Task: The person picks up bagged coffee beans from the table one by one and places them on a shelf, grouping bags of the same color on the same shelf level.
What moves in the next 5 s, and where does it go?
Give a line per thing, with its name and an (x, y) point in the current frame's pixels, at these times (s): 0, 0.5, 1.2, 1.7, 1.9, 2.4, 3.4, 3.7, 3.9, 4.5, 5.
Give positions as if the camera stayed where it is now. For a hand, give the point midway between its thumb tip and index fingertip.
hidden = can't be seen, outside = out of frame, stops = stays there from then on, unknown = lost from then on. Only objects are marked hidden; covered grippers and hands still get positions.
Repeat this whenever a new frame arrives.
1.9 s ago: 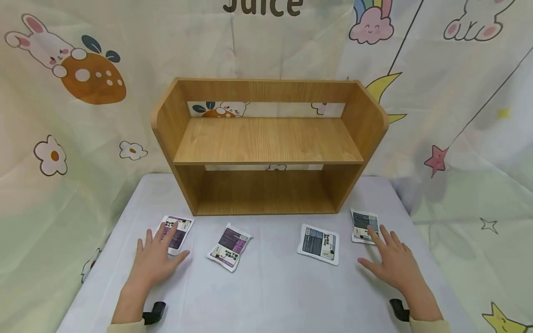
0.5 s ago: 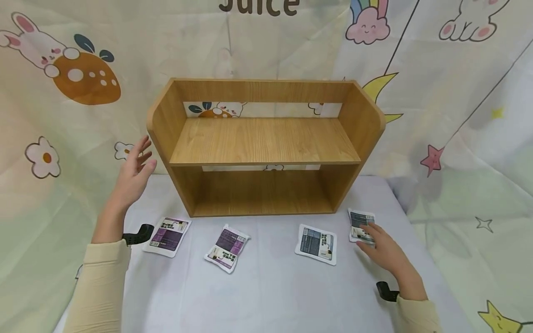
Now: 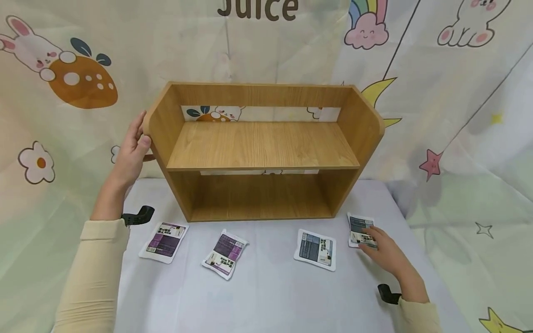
blue and white coffee bag: (361, 230) (361, 230) (361, 229) (360, 231) (360, 232) (358, 231) (340, 214) (332, 200) (321, 189) (279, 157) (247, 142)
left hand: (148, 121) (157, 108) stops
right hand: (364, 238) (365, 234) (362, 233) (359, 233) (360, 233) (358, 229) (340, 214) (329, 200) (318, 190) (275, 157) (243, 142)

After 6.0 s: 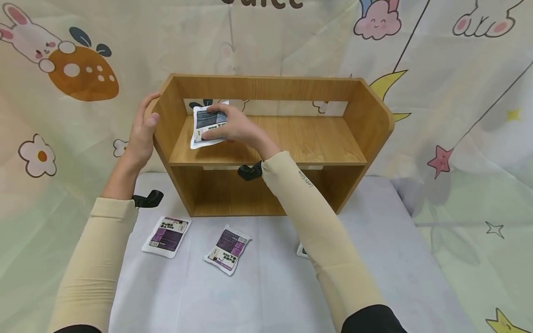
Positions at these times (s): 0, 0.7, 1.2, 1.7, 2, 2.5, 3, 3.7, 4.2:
blue and white coffee bag: (210, 125) (211, 133) (209, 138) stops
right hand: (205, 122) (206, 127) (209, 132) (210, 134) (210, 133) (217, 133) (238, 146) (281, 197) (311, 221)

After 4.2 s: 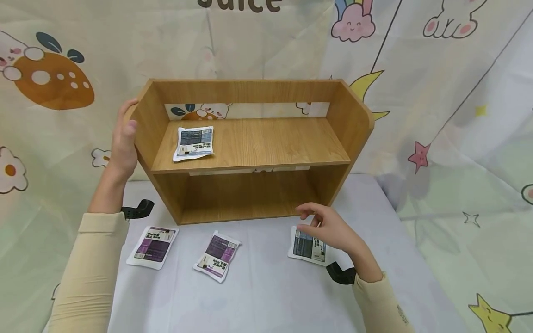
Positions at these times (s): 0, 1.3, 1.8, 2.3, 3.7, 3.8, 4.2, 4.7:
blue and white coffee bag: (309, 246) (309, 245) (304, 250) (303, 254) (296, 213) (297, 208) (299, 179) (296, 147)
right hand: (299, 222) (318, 236) (310, 245) (302, 250) (298, 209) (299, 204) (301, 173) (296, 140)

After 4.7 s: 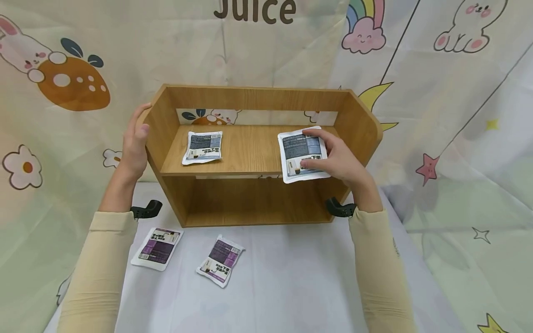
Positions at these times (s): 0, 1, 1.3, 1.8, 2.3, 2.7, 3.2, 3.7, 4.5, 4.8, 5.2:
blue and white coffee bag: (304, 154) (300, 144) stops
right hand: (304, 148) (301, 135) (301, 135) (299, 138) (299, 139) (299, 140) (301, 139) (302, 140) (309, 139) (303, 152) (291, 176)

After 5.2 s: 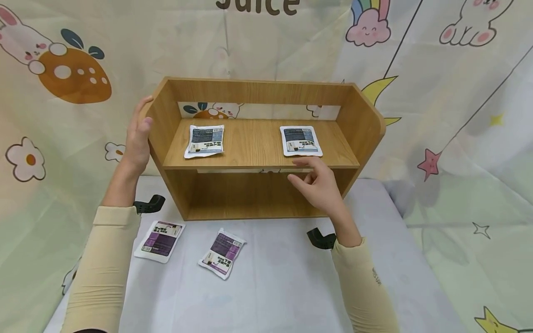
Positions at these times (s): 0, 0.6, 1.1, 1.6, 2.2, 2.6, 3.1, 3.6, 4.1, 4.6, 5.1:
purple and white coffee bag: (222, 253) (222, 253) (222, 253) (222, 254) (220, 252) (219, 252) (220, 251) (219, 252) (219, 241) (220, 223) (223, 205)
right hand: (293, 171) (261, 216) (244, 244) (231, 255) (219, 255) (218, 255) (217, 256) (217, 253) (216, 242) (219, 225) (222, 208)

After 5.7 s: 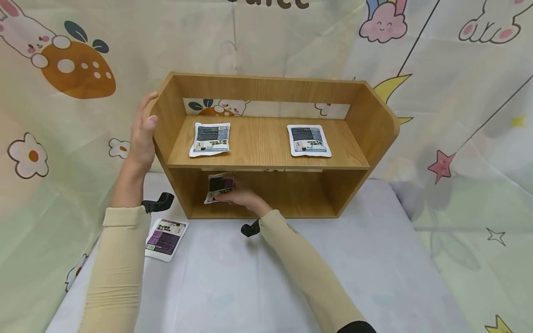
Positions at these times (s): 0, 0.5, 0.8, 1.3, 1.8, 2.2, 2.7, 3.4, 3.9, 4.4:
right hand: (220, 187) (217, 188) (221, 191) (220, 193) (219, 195) (218, 196) (225, 199) (250, 214) (323, 170) (416, 133)

